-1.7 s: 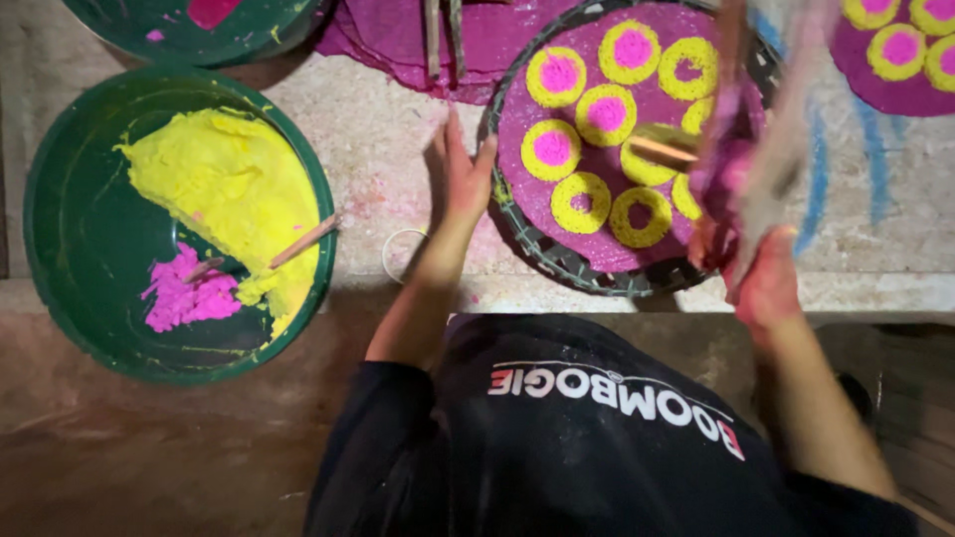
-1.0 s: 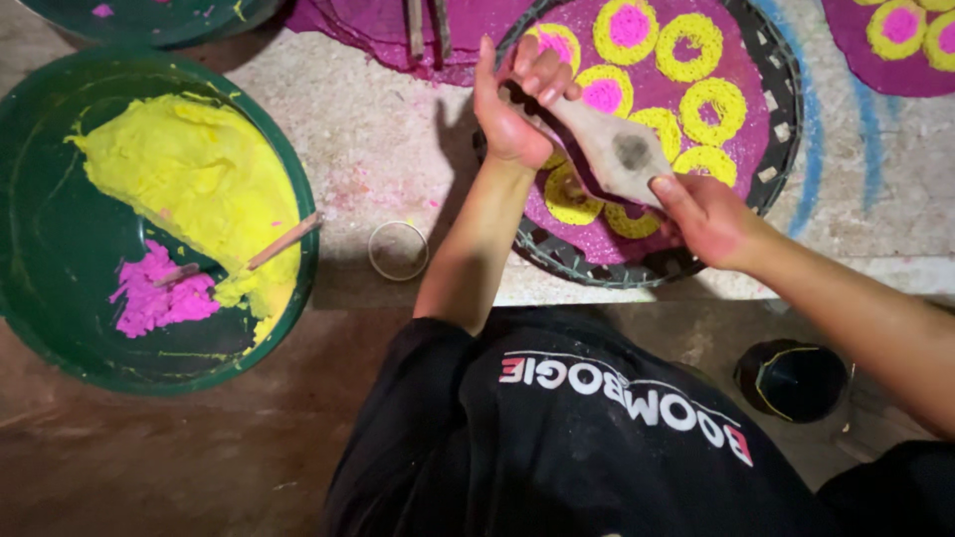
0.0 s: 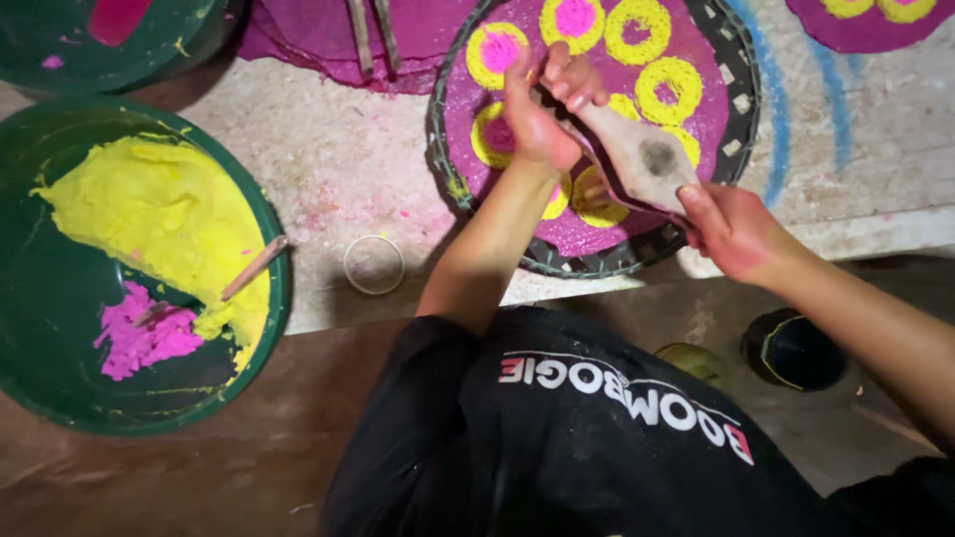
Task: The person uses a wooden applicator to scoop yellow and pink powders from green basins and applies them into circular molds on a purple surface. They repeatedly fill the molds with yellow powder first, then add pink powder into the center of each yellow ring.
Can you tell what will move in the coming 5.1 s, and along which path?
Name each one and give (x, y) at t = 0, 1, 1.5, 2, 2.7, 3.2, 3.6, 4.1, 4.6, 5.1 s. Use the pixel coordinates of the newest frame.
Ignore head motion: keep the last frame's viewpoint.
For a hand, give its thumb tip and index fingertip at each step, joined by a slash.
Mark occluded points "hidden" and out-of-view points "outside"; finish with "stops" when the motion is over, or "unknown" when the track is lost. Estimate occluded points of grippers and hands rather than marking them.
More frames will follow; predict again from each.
wooden dough press with brass nozzle: (642, 161) (656, 102) (721, 59) (708, 55) (722, 108) (735, 104) (741, 115) (810, 96) (485, 535) outside
left hand: (530, 55)/(550, 85) outside/(557, 21) outside outside (623, 1)/(629, 27) outside/(662, 15) (652, 59)/(664, 81) (646, 178)/(652, 101) outside outside
right hand: (689, 186)/(693, 224) (701, 134)/(705, 155) (777, 92)/(766, 133) (748, 84)/(754, 106) (769, 142)/(771, 162) (781, 134)/(779, 164) (794, 151)/(782, 186) (824, 171)/(810, 166) (558, 533)/(514, 435) outside

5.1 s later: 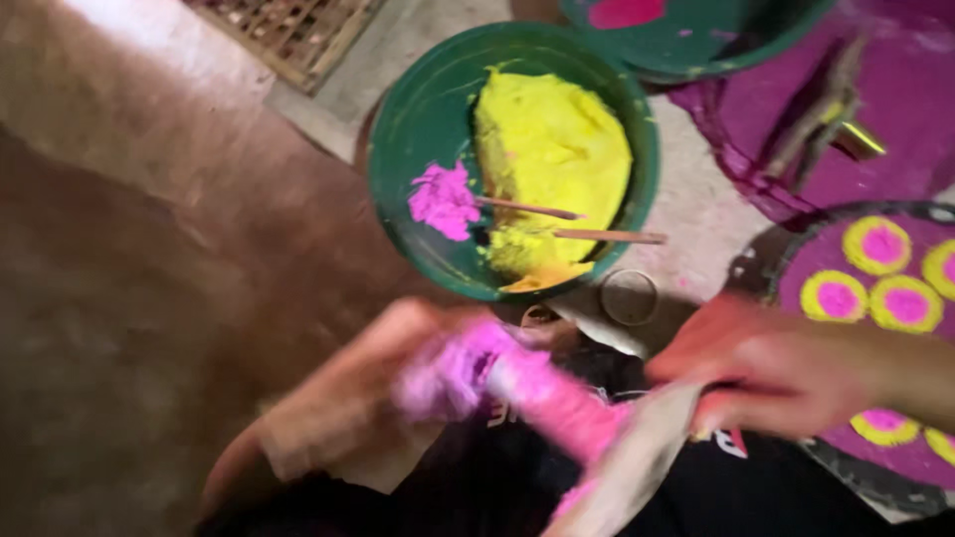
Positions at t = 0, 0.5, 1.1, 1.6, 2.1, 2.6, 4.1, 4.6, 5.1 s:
wooden dough press with brass nozzle: (575, 425) (346, 137) (355, 125) (369, 126) (323, 126) (476, 157) (532, 177) (510, 154) (479, 127)
wooden scooping stick for pink dough: (525, 207) (525, 207) (497, 129) (491, 166) (511, 155) (603, 104) (633, 106) (632, 149) (556, 147)
left hand: (489, 398)/(530, 364) (378, 187)/(376, 165) (386, 145)/(369, 128) (399, 150)/(392, 143) (360, 151)/(352, 140) (474, 179)/(449, 122) (547, 208)/(542, 166) (525, 192)/(512, 137) (477, 150)/(441, 106)
right hand: (689, 425)/(681, 395) (498, 118)/(498, 73) (499, 142)/(494, 134) (505, 183)/(499, 172) (513, 168)/(494, 154) (579, 138)/(558, 130) (553, 148)/(534, 132) (582, 182)/(561, 165) (567, 182)/(538, 135)

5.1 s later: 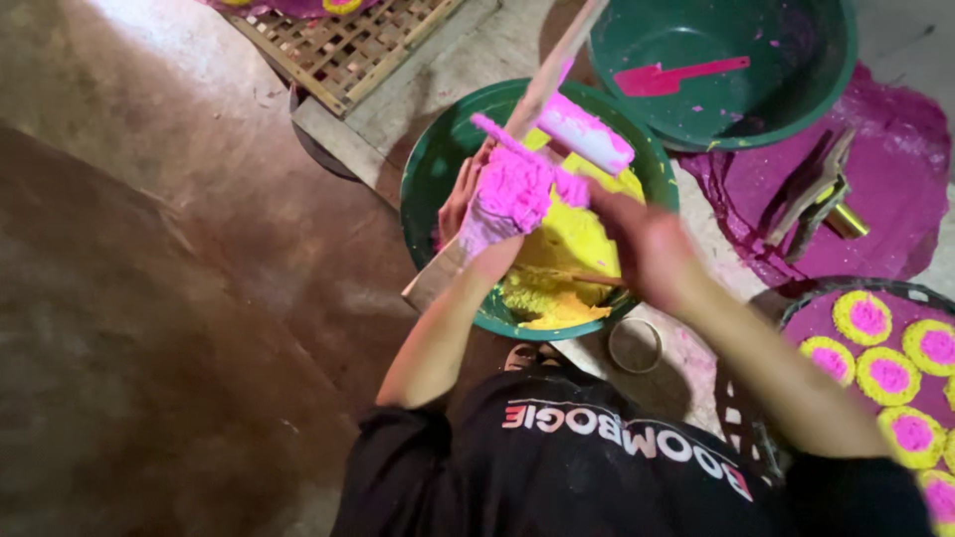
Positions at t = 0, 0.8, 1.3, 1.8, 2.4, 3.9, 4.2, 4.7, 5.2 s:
wooden dough press with brass nozzle: (522, 167) (504, 158) (545, 225) (551, 221) (479, 157) (612, 223) (815, 360) (857, 505) (934, 501)
round woven tray with purple liner and dough rings: (888, 395) (888, 395) (888, 395) (888, 395) (888, 395) (888, 395) (888, 395) (888, 395) (871, 414)
wooden scooping stick for pink dough: (600, 201) (615, 256) (691, 268) (668, 257) (584, 260) hidden (529, 206) stops
left hand: (516, 188)/(490, 142) (498, 167)/(488, 120) (540, 241)/(551, 208) (555, 238)/(549, 184) (489, 171)/(474, 139) (565, 307)/(580, 281) (717, 385)/(742, 349) (803, 519)/(840, 510) (765, 395)/(764, 323)
right hand: (605, 235)/(585, 187) (612, 270)/(599, 246) (615, 276)/(610, 253) (588, 260)/(586, 242) (583, 268)/(567, 239) (721, 159)/(631, 148) outside outside outside/(869, 525)

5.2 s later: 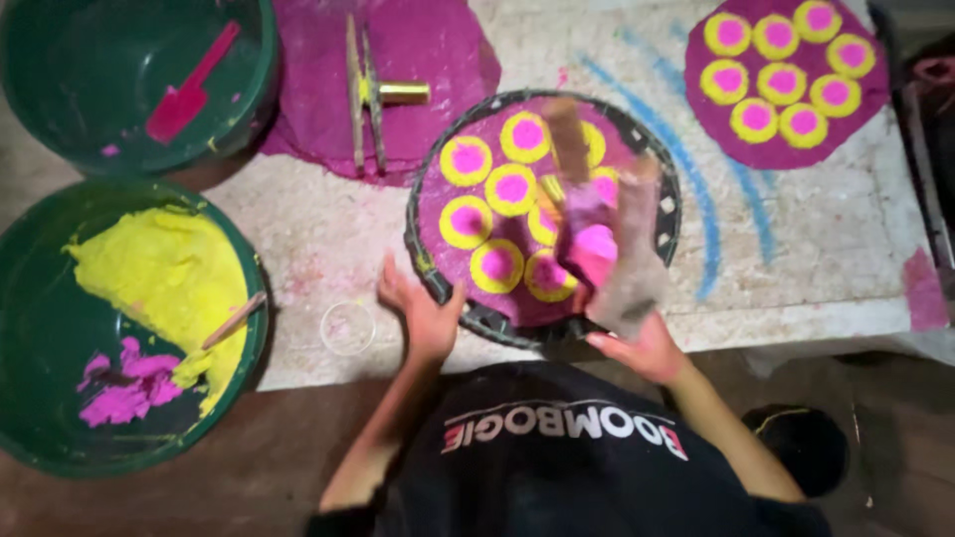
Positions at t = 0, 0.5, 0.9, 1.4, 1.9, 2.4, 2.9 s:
wooden dough press with brass nozzle: (604, 242) (696, 232) (671, 227) (587, 232) (553, 276) (551, 246) (521, 235)
round woven tray with purple liner and dough rings: (540, 216) (511, 228) (507, 213) (512, 219) (474, 216) stops
left hand: (468, 283)/(402, 246) (385, 247)/(359, 230) (396, 262)/(383, 238) (394, 176)/(384, 152) (452, 215)/(479, 178) (460, 171)/(474, 162) (418, 150)/(447, 153)
right hand: (594, 342)/(594, 296) (651, 320)/(652, 272) (637, 317)/(634, 267) (610, 296)/(583, 276) (623, 292)/(587, 333) (611, 269)/(595, 308) (578, 263)/(562, 292)

